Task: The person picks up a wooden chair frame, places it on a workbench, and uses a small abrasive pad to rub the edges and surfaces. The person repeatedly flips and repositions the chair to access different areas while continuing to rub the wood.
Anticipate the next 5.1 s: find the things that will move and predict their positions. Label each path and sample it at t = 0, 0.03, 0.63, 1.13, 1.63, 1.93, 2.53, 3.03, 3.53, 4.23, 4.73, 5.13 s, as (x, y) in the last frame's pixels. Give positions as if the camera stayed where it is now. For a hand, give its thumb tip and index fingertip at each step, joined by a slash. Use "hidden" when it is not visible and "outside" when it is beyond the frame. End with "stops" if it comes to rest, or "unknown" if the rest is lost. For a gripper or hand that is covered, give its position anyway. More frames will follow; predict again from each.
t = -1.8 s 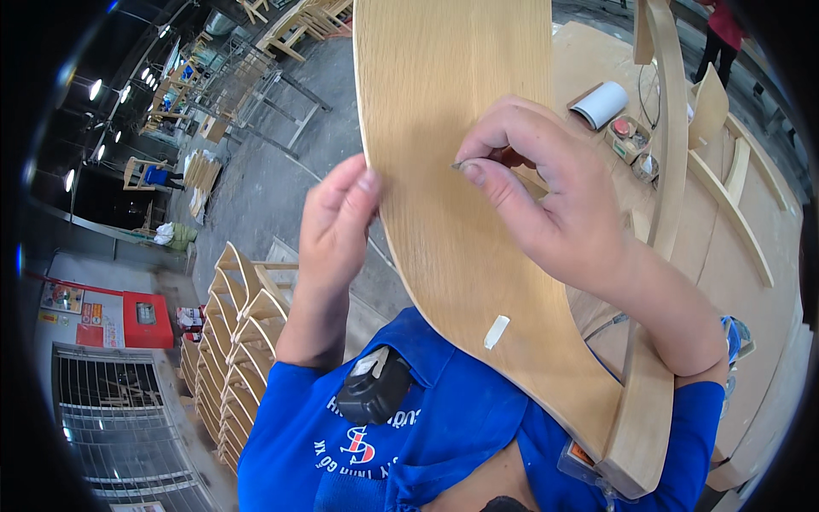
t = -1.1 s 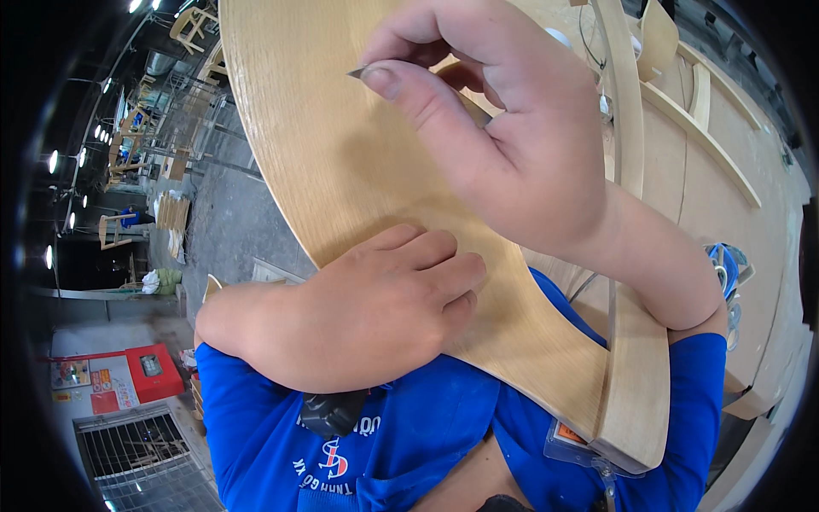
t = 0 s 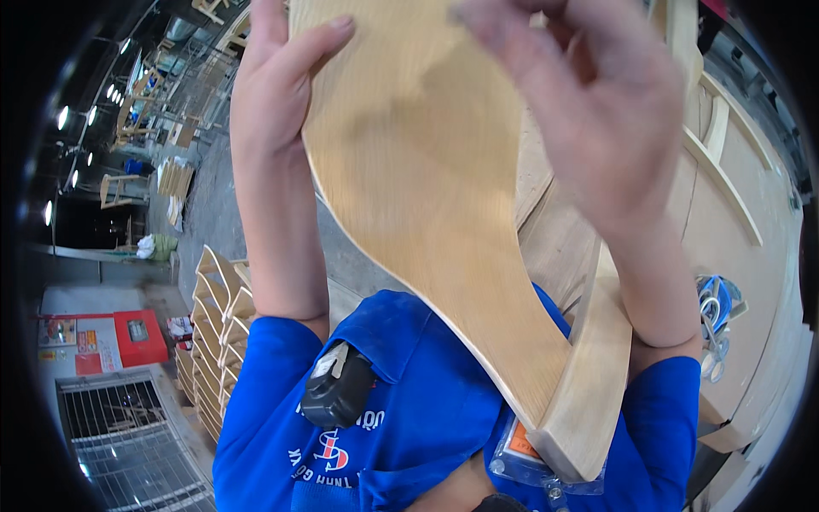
wooden chair frame with curved backrest: (416, 83) (415, 77) (476, 32) (470, 40) (470, 43) (472, 44) (475, 42) (474, 42) (475, 40) (479, 42) stops
small metal scraper blade: (453, 13) (450, 66) (467, 240) (461, 238) (461, 241) (463, 244) (463, 240) (462, 264) (461, 268) (462, 261) (461, 266) (461, 253)
right hand: (497, 57)/(483, 38) (492, 75)/(478, 60) (491, 254)/(484, 227) (478, 251)/(473, 231) (482, 257)/(478, 239) (481, 258)/(481, 241) (481, 256)/(482, 239) (483, 270)/(480, 254) stops

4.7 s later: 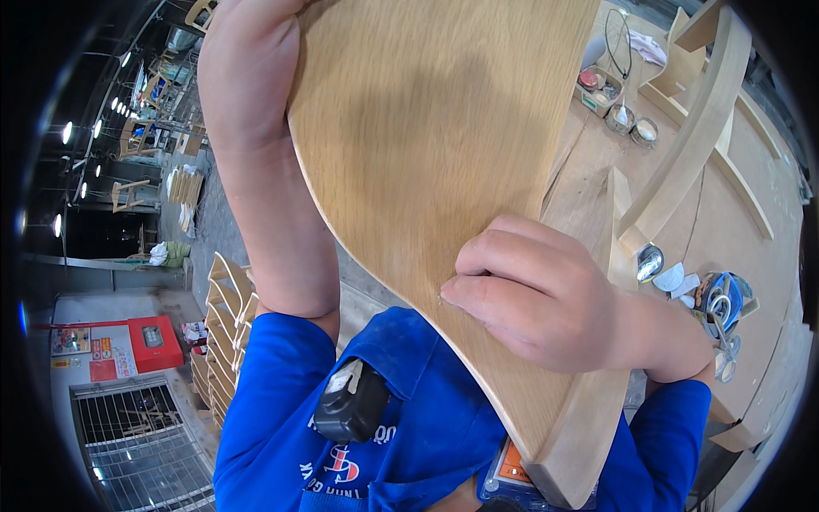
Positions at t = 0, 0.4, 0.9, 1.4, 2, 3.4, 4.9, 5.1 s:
wooden chair frame with curved backrest: (444, 59) (447, 58) (450, 57) outside outside stops
small metal scraper blade: (442, 296) (441, 283) (442, 323) (542, 218) (420, 187) (412, 223) (416, 214) (418, 208)
right hand: (469, 301)/(457, 289) (466, 297)/(458, 286) (465, 319)/(456, 310) (543, 230)/(536, 218) (441, 197)/(425, 183) (432, 229)/(416, 220) (442, 229)/(419, 214) (445, 226)/(420, 204)

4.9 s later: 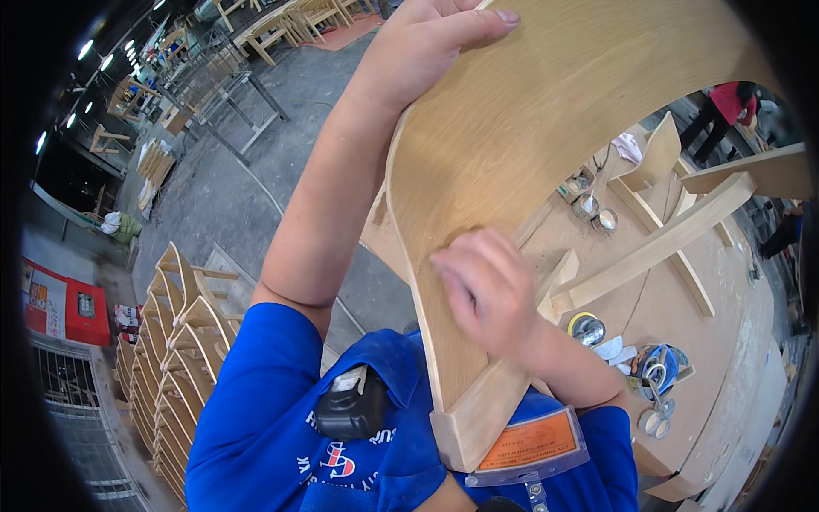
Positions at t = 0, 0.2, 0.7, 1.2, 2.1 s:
right hand: (447, 277)/(438, 261) (448, 275)/(439, 253) (440, 278)/(434, 264) (445, 271)/(438, 255) (447, 260)/(442, 250)

